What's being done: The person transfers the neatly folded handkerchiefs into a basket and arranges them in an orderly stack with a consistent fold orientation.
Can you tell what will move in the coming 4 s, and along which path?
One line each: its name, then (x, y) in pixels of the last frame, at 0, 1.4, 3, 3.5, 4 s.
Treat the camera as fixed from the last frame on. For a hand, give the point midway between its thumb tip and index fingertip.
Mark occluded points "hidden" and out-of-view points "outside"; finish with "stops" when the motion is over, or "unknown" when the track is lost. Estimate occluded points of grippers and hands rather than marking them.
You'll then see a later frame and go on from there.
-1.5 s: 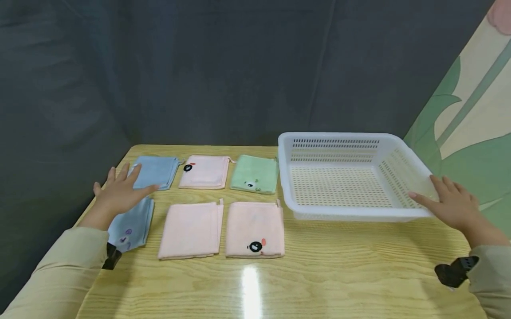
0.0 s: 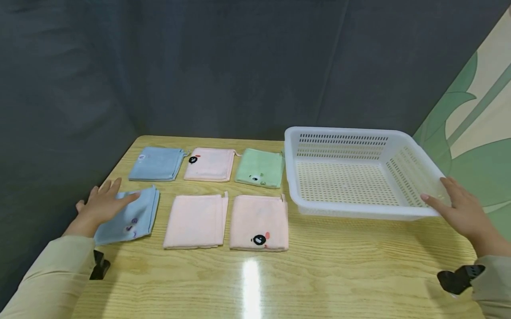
left hand: (133, 186) (129, 199) unknown

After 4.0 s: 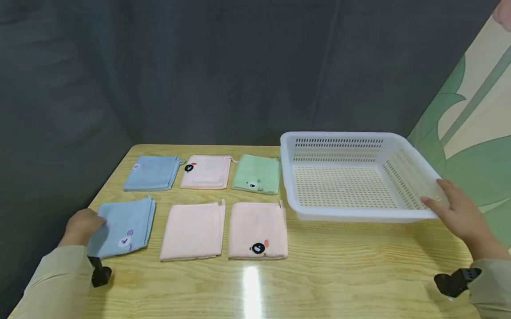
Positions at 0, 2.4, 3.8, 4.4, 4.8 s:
folded blue handkerchief with bear motif: (123, 227) (126, 205) (144, 185) (158, 180) (169, 180)
left hand: (103, 224) (111, 186) (129, 170) (143, 163) (153, 164)

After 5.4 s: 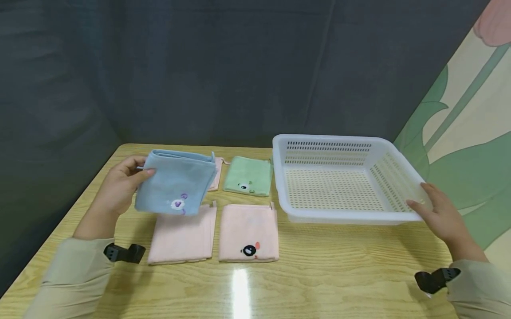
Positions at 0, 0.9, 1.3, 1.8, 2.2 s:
folded blue handkerchief with bear motif: (176, 183) (199, 178) (211, 179) (224, 172) (234, 167)
left hand: (162, 166) (184, 160) (196, 160) (207, 154) (215, 149)

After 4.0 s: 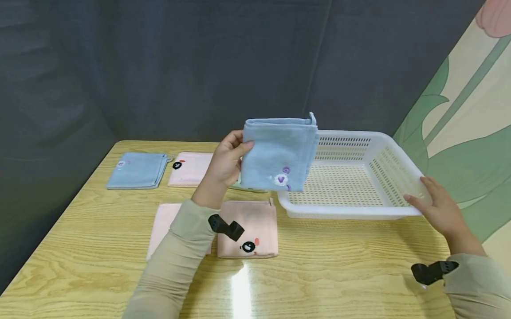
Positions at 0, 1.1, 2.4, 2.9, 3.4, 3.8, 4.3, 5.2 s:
folded blue handkerchief with bear motif: (279, 155) (314, 163) (325, 166) (328, 171) (330, 175) (321, 177) (319, 178) (313, 183)
left hand: (257, 140) (295, 145) (313, 150) (319, 155) (322, 159) (322, 161) (322, 162) (314, 169)

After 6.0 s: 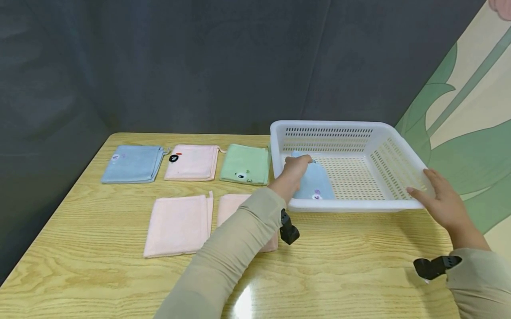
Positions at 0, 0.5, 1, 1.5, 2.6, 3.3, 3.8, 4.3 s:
left hand: (304, 159) (312, 151) (309, 152) (287, 154) (234, 164) (208, 173) (197, 179) (187, 190)

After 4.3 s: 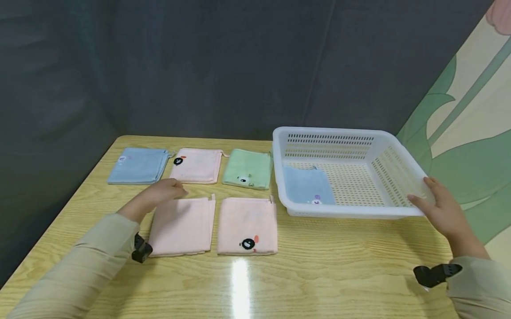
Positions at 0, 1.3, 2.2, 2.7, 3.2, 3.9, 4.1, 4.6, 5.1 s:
folded plain pink handkerchief: (182, 226) (182, 226) (182, 226) (183, 227) (183, 223) (186, 212) (188, 208) (189, 202) (189, 195)
left hand: (191, 192) (176, 201) (175, 203) (178, 203) (179, 195) (179, 185) (181, 181) (183, 176) (181, 169)

